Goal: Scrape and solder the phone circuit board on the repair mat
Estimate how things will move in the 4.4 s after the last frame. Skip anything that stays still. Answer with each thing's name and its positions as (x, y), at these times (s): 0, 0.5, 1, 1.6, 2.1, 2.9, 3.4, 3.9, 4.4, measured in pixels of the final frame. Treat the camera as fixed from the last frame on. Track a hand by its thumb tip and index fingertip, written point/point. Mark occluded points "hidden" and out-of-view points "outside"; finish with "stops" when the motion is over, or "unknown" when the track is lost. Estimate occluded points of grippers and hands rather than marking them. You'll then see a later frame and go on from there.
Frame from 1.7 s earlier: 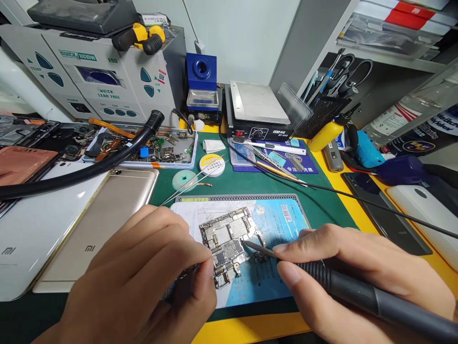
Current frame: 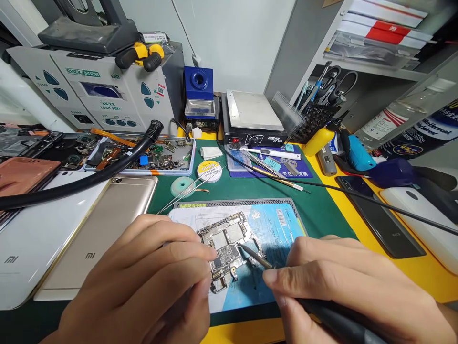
soldering iron: (336, 315) (374, 243) (399, 234) (398, 173) (356, 202) (353, 215) (349, 250) (345, 248) (345, 253)
phone circuit board: (227, 247) (227, 247) (240, 253) (244, 251) stops
right hand: (267, 278)/(265, 287) (264, 221)/(282, 224) (266, 218)/(273, 205) (277, 204)/(303, 206) (264, 228)/(285, 219) (265, 234)/(284, 227) (272, 240)/(280, 246) (271, 240)/(282, 245) (271, 243)/(278, 250)

